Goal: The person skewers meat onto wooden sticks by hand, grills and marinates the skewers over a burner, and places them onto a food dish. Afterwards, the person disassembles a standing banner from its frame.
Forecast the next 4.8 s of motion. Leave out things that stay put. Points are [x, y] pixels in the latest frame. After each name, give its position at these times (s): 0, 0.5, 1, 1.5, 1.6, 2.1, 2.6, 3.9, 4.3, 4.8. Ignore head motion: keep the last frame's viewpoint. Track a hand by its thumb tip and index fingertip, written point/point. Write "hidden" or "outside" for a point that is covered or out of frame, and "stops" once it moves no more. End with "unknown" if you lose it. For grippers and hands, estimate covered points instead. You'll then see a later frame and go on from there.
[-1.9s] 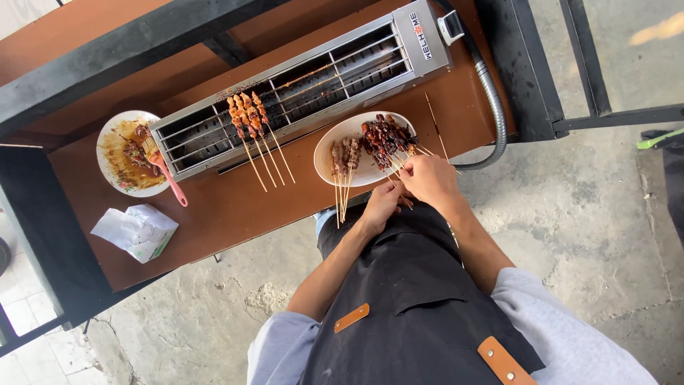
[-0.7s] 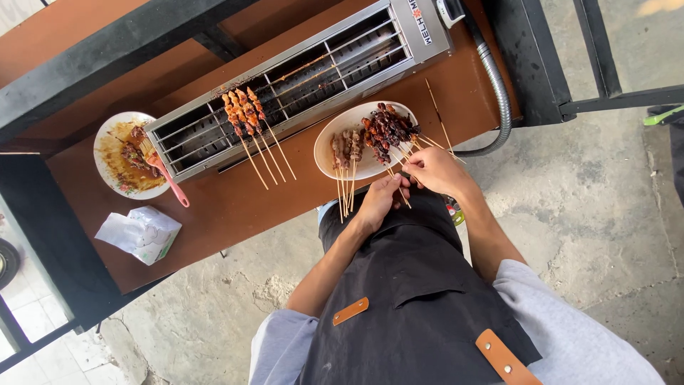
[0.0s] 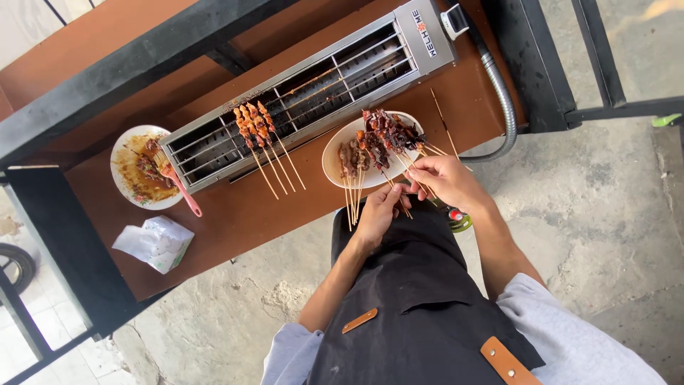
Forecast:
bunch of dark glazed meat skewers: [382, 147] [371, 158] [441, 193] [654, 335] outside outside outside outside outside outside
left hand: [397, 186]/[411, 194] [380, 198]/[391, 203] [438, 235]/[452, 232] [613, 365]/[614, 368] outside outside outside outside outside outside
right hand: [412, 174]/[408, 180] [391, 204]/[385, 204] [445, 248]/[444, 239] [621, 381]/[622, 375] outside outside outside outside outside outside

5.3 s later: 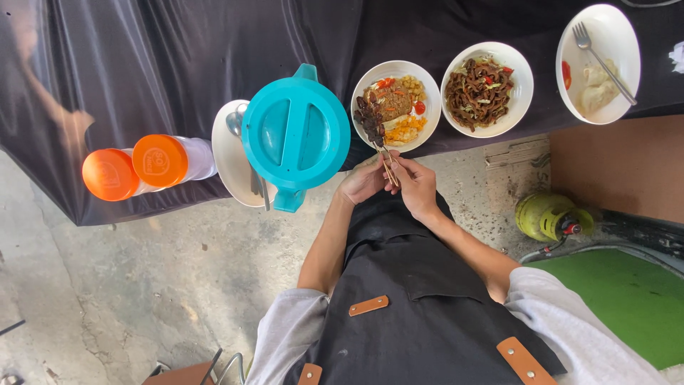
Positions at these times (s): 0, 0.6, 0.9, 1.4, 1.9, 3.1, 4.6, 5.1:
left hand: [378, 154]/[398, 154] [377, 160]/[385, 162] [378, 159]/[385, 161] [378, 160]/[380, 161] [374, 161]/[373, 162] [374, 159]/[375, 158] [372, 153]/[371, 149] [374, 153]/[372, 148]
right hand: [394, 164]/[387, 161] [411, 161]/[404, 161] [410, 158]/[403, 160] [391, 157]/[384, 162] [385, 159]/[380, 161] [383, 157]/[381, 159] [375, 167]/[379, 159] [377, 166]/[380, 164]

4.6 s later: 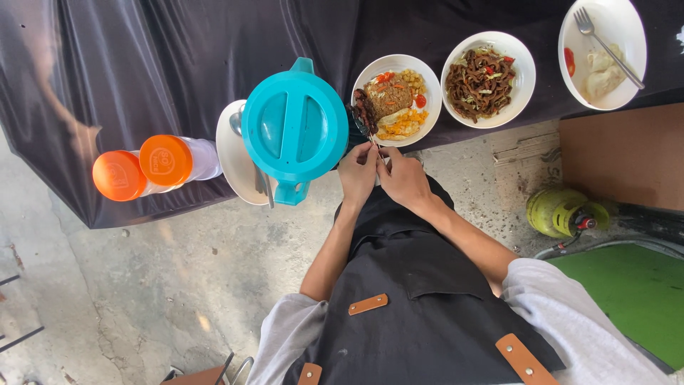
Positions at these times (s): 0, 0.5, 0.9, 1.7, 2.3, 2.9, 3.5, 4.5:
left hand: [374, 146]/[373, 143] [375, 146]/[374, 142] [375, 146]/[371, 141] [377, 148]/[380, 148] [376, 151]/[383, 156] [379, 147]/[386, 149] [380, 148]/[387, 151] [389, 154]/[385, 149]
right hand: [377, 160]/[381, 152] [379, 159]/[382, 157] [379, 162]/[383, 159] [377, 161]/[381, 154] [380, 166]/[382, 161] [375, 100]/[375, 94] [369, 85]/[374, 86] [374, 100]/[372, 96]

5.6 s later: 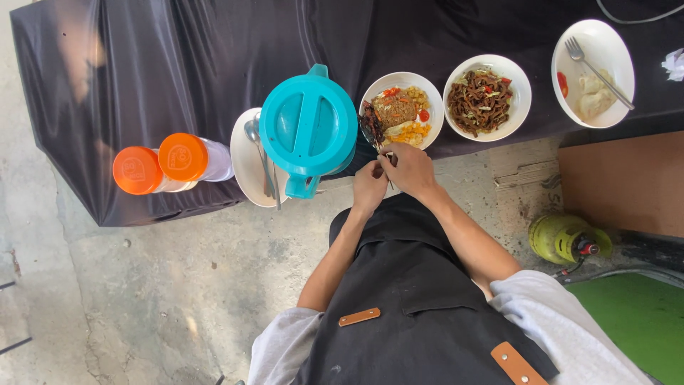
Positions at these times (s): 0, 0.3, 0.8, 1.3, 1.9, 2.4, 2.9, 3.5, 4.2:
left hand: [389, 166]/[389, 164] [387, 166]/[386, 158] [376, 185]/[367, 173] [282, 291]/[278, 278] outside outside outside outside outside
right hand: [382, 159]/[384, 154] [382, 161]/[384, 153] [373, 183]/[375, 172] [290, 293]/[281, 285] outside outside outside outside outside

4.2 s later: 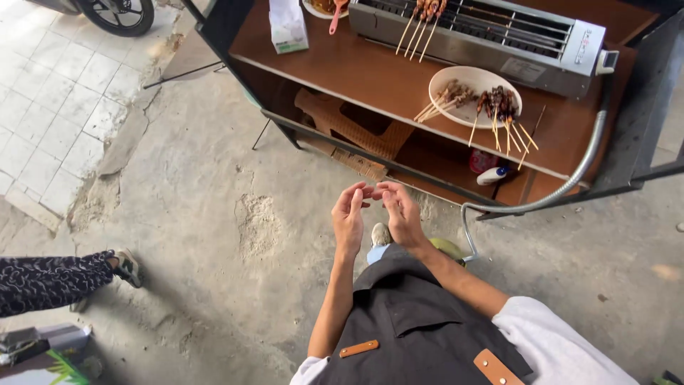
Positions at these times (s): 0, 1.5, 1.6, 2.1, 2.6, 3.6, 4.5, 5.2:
left hand: [358, 192]/[365, 183] [400, 83]/[406, 85] [404, 85]/[410, 86] [424, 103]/[427, 98] [426, 112]/[428, 104] [432, 117]/[434, 123] [435, 116]/[437, 121] [438, 118]/[437, 129]
right hand: [386, 194]/[379, 186] [413, 98]/[419, 95] [423, 97]/[428, 94] [438, 99]/[447, 98] [428, 112]/[437, 109] [436, 113]/[440, 112] [437, 119]/[441, 115] [435, 122]/[438, 117]

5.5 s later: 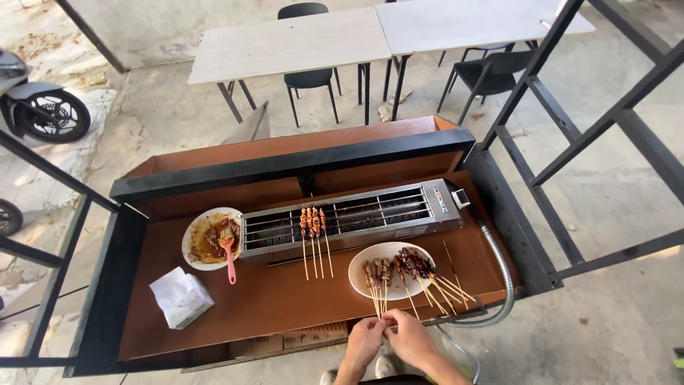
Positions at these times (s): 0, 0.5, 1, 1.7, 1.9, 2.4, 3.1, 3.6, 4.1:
left hand: [383, 321]/[385, 325] [375, 313]/[373, 311] [375, 313]/[379, 312] [377, 315]/[386, 320] stops

